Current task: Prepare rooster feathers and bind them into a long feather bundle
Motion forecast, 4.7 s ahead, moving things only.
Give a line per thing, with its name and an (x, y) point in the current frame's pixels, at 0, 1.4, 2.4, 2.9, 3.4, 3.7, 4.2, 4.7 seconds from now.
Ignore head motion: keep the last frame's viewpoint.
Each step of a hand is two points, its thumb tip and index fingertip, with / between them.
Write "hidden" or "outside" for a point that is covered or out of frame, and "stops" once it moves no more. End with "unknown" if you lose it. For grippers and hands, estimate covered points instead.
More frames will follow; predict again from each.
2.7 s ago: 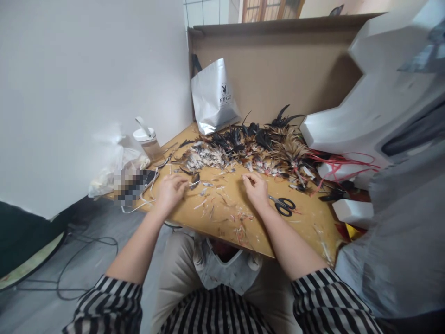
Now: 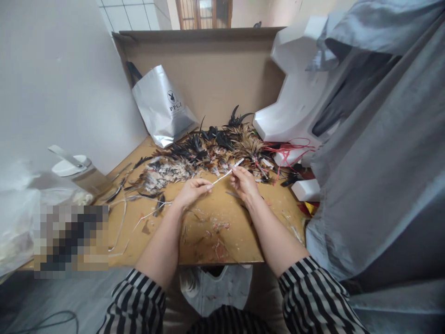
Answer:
black-handled scissors: hidden (247, 199) (219, 184) (226, 179) (221, 189) (218, 192) (213, 199) (220, 183)
white binding strip: (224, 176) (188, 177) (195, 171) (190, 173) (185, 173) (186, 174) (188, 178) (198, 176)
left hand: (213, 187)/(213, 188) (185, 172)/(183, 169) (194, 173)/(194, 171) (185, 175)/(187, 173) (179, 175)/(178, 180) (180, 176)/(178, 180) (182, 177)/(180, 179) (196, 175)/(195, 175)
right hand: (232, 168)/(233, 171) (257, 202)/(251, 197) (230, 186)/(219, 184) (234, 180)/(224, 177) (228, 186)/(213, 187) (222, 190)/(210, 190) (215, 195)/(207, 200) (220, 186)/(216, 180)

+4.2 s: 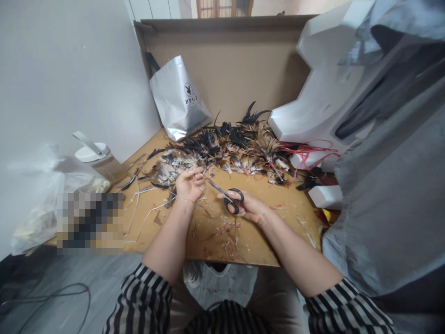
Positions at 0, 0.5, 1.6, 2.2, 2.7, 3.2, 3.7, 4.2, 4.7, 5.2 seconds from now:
black-handled scissors: (227, 197) (236, 182) (233, 192) (231, 194) (231, 192) (232, 192) (233, 193) (233, 192) stops
white binding strip: (201, 173) (211, 172) (210, 172) (211, 172) (213, 173) (212, 172) (211, 172) (212, 172) (212, 172) (215, 170)
left hand: (195, 171)/(193, 174) (209, 171)/(208, 170) (211, 171)/(212, 169) (211, 170)/(212, 171) (216, 173)/(215, 164) (216, 173)/(211, 161) (214, 173)/(207, 158) (215, 173)/(208, 158) (214, 172)/(206, 157) (221, 175)/(218, 164)
right hand: (228, 192)/(219, 197) (234, 184)/(230, 177) (237, 193)/(222, 191) (233, 196)/(221, 195) (234, 193)/(222, 193) (234, 192)/(223, 193) (234, 192)/(224, 194) (235, 192)/(224, 193) (236, 191)/(225, 193) (234, 190)/(225, 189)

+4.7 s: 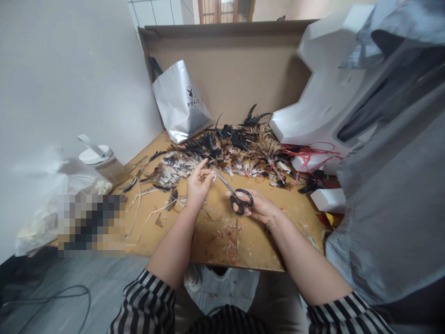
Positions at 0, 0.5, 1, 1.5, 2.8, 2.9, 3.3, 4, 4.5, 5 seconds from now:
black-handled scissors: (235, 195) (235, 192) (238, 192) (234, 193) (230, 189) (247, 182) (245, 180) (234, 178) (232, 174) (239, 174)
white binding strip: (213, 174) (217, 172) (218, 172) (217, 176) (215, 172) (207, 173) (205, 171) (206, 173) (221, 186) (220, 184)
left hand: (215, 175)/(208, 159) (222, 178)/(219, 166) (218, 175)/(222, 172) (221, 177)/(221, 179) (220, 179)/(223, 180) (210, 175)/(212, 175) (205, 170)/(208, 171) (206, 173)/(208, 175) (222, 186)/(224, 190) (221, 186)/(223, 190)
right hand: (237, 194)/(226, 195) (236, 192)/(227, 192) (240, 191)/(229, 193) (236, 193)/(227, 192) (233, 192)/(228, 187) (247, 185)/(243, 178) (242, 183)/(236, 177) (227, 187)/(229, 175) (225, 185)/(228, 170) (231, 182)/(233, 169)

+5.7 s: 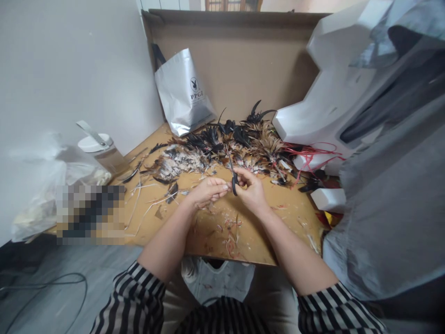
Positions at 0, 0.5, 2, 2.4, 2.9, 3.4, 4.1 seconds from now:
black-handled scissors: (234, 175) (237, 171) (210, 205) (212, 203) (212, 203) (213, 202) (219, 194)
white binding strip: (228, 186) (229, 179) (185, 175) (186, 175) (187, 175) (189, 175) hidden
left hand: (229, 187)/(227, 193) (226, 180)/(227, 186) (170, 156)/(173, 155) (169, 157)/(174, 156) (168, 157)/(172, 156) (177, 157)/(179, 158) unknown
right hand: (232, 184)/(232, 171) (232, 179)/(235, 168) (213, 199)/(203, 204) (214, 199)/(204, 202) (213, 200)/(204, 202) (214, 200)/(205, 200) (221, 193)/(212, 192)

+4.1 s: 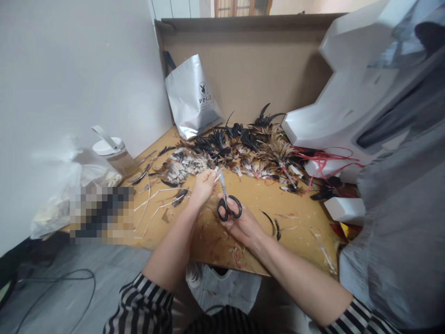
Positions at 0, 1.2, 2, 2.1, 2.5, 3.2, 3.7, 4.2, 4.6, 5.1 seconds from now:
black-handled scissors: (227, 200) (242, 182) (242, 183) (240, 183) (241, 182) (247, 179) (251, 179) (252, 178) (227, 207) (213, 214)
white binding strip: hidden (226, 183) (219, 188) (218, 189) (223, 184) (235, 185) (239, 190) (222, 193) (189, 182) (188, 182)
right hand: (228, 200)/(219, 197) (235, 190)/(242, 175) (234, 190)/(239, 178) (233, 191)/(238, 178) (233, 190)/(239, 177) (239, 186)/(242, 177) (243, 185)/(246, 176) (244, 183)/(246, 176) (231, 202)/(218, 207) (215, 212)/(204, 215)

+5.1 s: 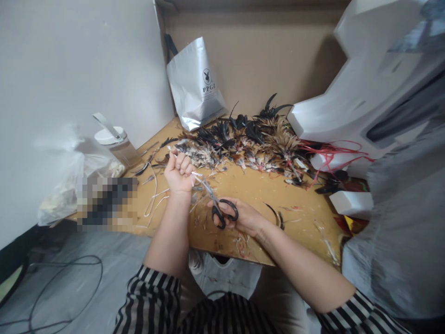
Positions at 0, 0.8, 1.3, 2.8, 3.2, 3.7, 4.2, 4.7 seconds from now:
black-handled scissors: (218, 205) (221, 198) (226, 195) (242, 186) (278, 170) (295, 205) (305, 208) (303, 204)
white binding strip: (192, 173) (196, 173) (205, 178) (209, 170) (190, 161) (147, 155) (170, 151) (202, 145)
left hand: (171, 152)/(175, 153) (183, 153)/(184, 155) (204, 155)/(205, 159) (206, 160)/(211, 165) (194, 158)/(198, 161) (149, 158)/(148, 160) unknown
right hand: (220, 203)/(209, 206) (222, 197)/(212, 197) (229, 194)/(217, 194) (252, 185)/(247, 177) (272, 176)/(271, 165) (297, 213)/(293, 202) (305, 216)/(302, 205) (297, 210)/(301, 207)

